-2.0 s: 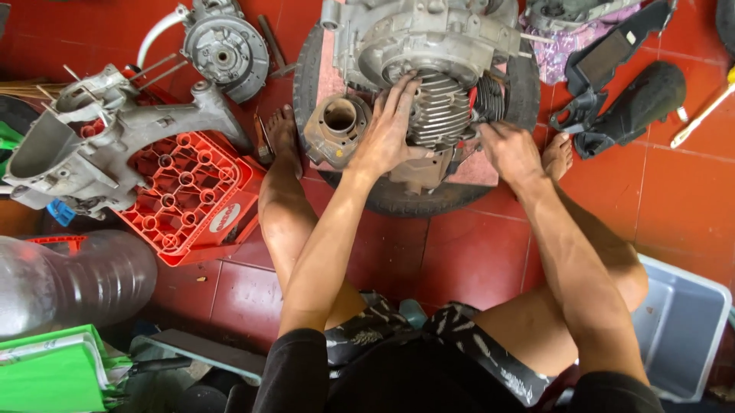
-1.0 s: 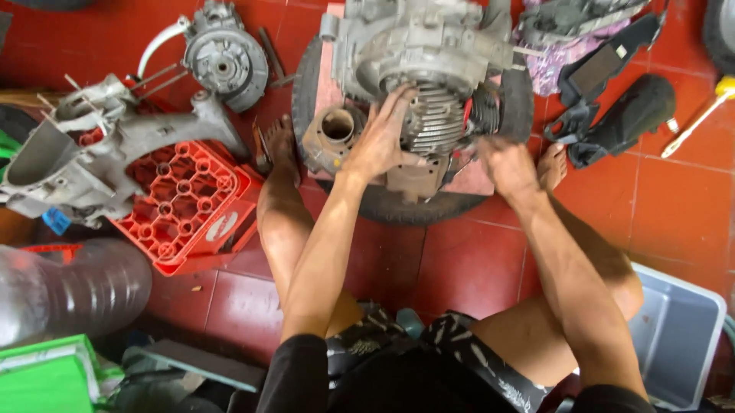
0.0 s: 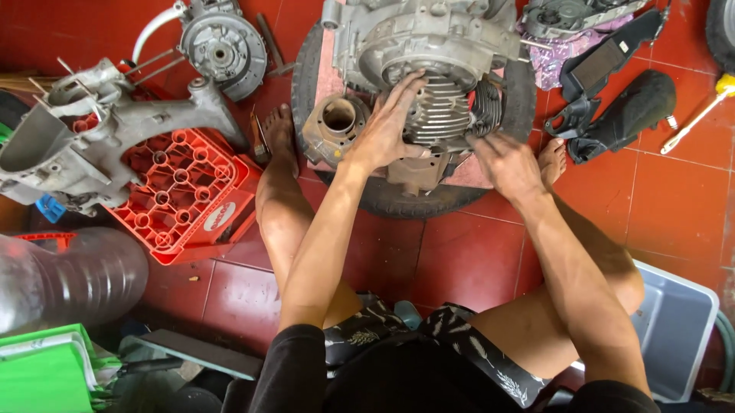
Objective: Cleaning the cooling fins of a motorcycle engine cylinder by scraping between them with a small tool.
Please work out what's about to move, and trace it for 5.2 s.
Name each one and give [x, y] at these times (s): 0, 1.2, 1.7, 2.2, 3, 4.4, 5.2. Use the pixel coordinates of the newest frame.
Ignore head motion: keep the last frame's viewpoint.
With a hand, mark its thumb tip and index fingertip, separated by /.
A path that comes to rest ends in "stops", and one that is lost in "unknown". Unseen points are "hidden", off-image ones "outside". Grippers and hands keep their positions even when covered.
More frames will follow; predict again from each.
left hand: [420, 157]/[424, 79] [439, 106]/[424, 82] [439, 103]/[424, 79] [439, 102]/[425, 78] [438, 100]/[423, 75] stops

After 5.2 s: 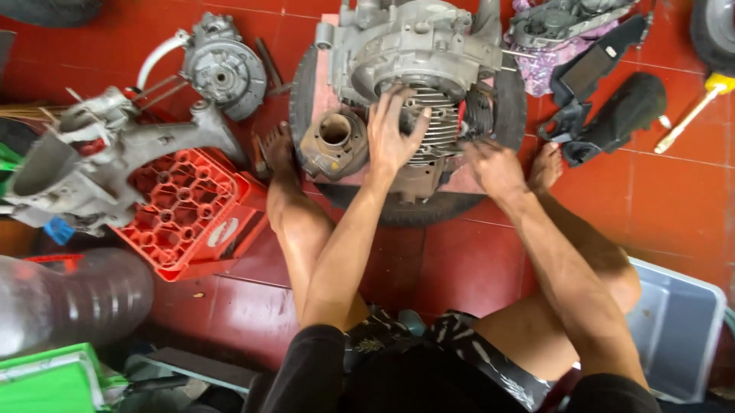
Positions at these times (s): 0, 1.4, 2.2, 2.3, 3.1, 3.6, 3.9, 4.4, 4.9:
right hand: [468, 152]/[465, 145] [467, 155]/[464, 150] [475, 160]/[467, 144] [477, 155]/[470, 143] [467, 150]/[466, 151] [482, 151]/[476, 145] [484, 150]/[478, 139] [475, 148]/[475, 139] [474, 142]/[474, 139]

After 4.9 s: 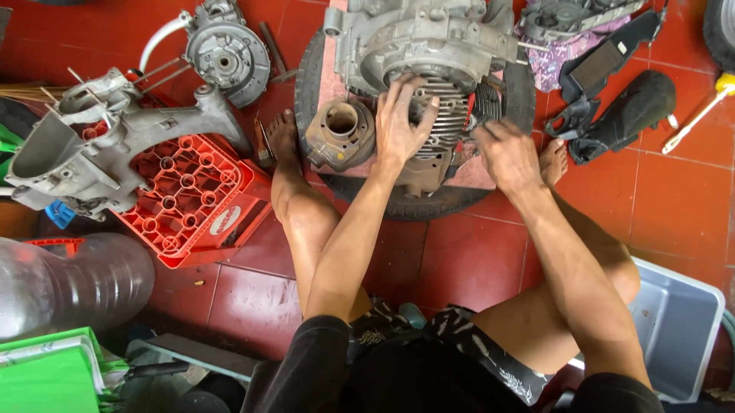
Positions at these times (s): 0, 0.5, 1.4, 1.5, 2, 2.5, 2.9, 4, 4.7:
silver finned cylinder head: [436, 115] [436, 115] [435, 119] [436, 119] [435, 117] [435, 118] [437, 118] [427, 130] [434, 122]
small folded grey sandpaper piece: [466, 137] [471, 133] [461, 140] [459, 144] [463, 140] [457, 144] [477, 134] [449, 146] [449, 160]
left hand: [435, 103]/[424, 81] [434, 100]/[422, 80] [432, 104]/[421, 85] [435, 108]/[425, 88] [433, 102]/[422, 82] [434, 100]/[425, 82] [434, 102]/[424, 81] [443, 109]/[448, 94] [439, 92]/[428, 80]
right hand: [482, 138]/[482, 135] [495, 144]/[488, 135] [474, 145]/[470, 135] [473, 149]/[470, 144] [490, 146]/[472, 137] [462, 149]/[461, 147] [499, 145]/[496, 140] [455, 151]/[468, 145] [451, 160]/[458, 158]

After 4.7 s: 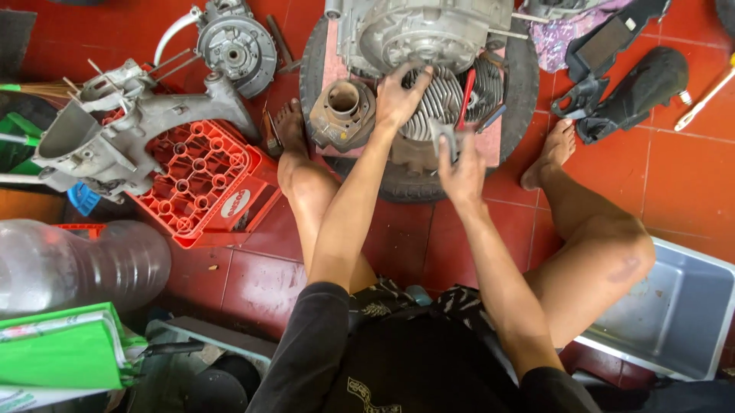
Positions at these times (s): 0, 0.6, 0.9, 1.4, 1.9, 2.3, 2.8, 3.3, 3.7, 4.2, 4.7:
silver finned cylinder head: [428, 103] [432, 104] [431, 104] [436, 107] [436, 104] [441, 106] [441, 103] [443, 107] stops
left hand: [431, 72]/[421, 64] [435, 75]/[427, 65] [434, 74]/[421, 60] [439, 76]/[429, 65] [438, 75]/[429, 65] [422, 80]/[433, 67] [420, 78]/[432, 65] [421, 82]/[436, 71] stops
right hand: [446, 137]/[452, 136] [432, 144]/[439, 141] [433, 149]/[438, 148] [435, 133]/[440, 126] [435, 143]/[451, 122] [437, 124]/[443, 126] [440, 148]/[456, 125] [438, 128]/[446, 131] [444, 134]/[448, 131] [443, 147]/[461, 121] [446, 132]/[452, 127]

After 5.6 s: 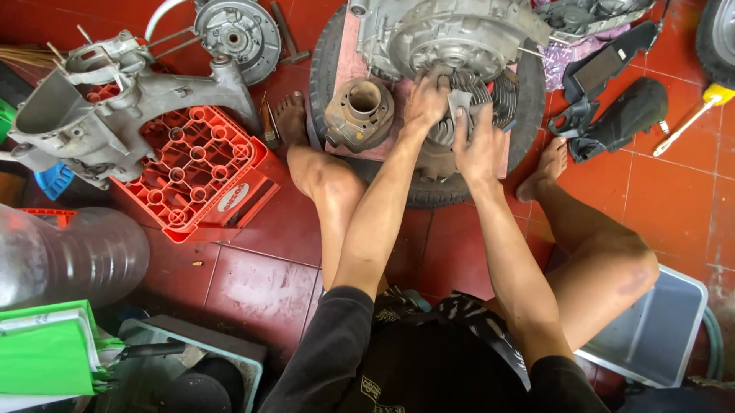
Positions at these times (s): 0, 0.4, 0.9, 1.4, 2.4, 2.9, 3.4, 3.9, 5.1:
small folded grey sandpaper piece: [461, 104] [464, 110] [465, 122] [465, 148] [466, 152] [469, 137] [467, 148] [469, 150] [467, 134]
right hand: [463, 113]/[472, 117] [465, 118]/[473, 121] [460, 127]/[467, 120] [460, 151]/[470, 132] [460, 154]/[470, 141] [459, 137]/[470, 126] [461, 150]/[466, 141] [464, 156]/[470, 149] [462, 137]/[468, 145]

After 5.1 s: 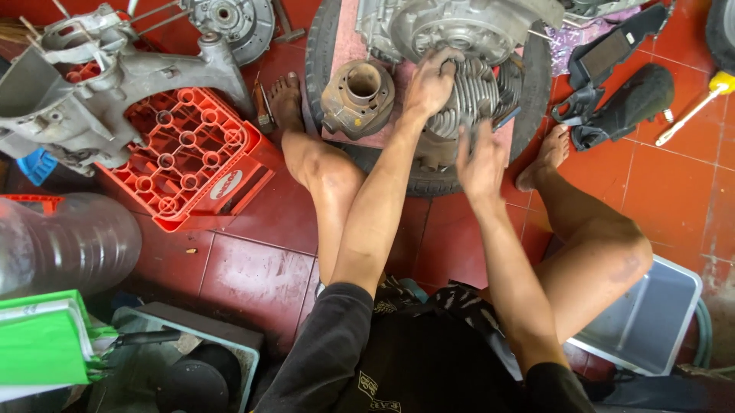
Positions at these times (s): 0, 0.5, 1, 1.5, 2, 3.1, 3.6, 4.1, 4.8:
silver finned cylinder head: [462, 98] [465, 97] [463, 94] [464, 100] [463, 96] [453, 92] [448, 91] stops
small folded grey sandpaper piece: [470, 125] [474, 116] [466, 144] [477, 117] [472, 130] [464, 134] [461, 137] [472, 121] [464, 136]
left hand: [446, 68]/[462, 58] [447, 67]/[461, 59] [444, 66]/[461, 55] [445, 70]/[458, 58] [444, 71]/[456, 53] [435, 64]/[449, 50] [429, 63]/[446, 49] stops
right hand: [465, 129]/[471, 137] [470, 116]/[479, 113] [465, 150]/[470, 153] [470, 118]/[481, 113] [465, 132]/[473, 123] [461, 138]/[472, 128] [455, 142]/[465, 135] [465, 125]/[476, 119] [459, 145]/[466, 133]

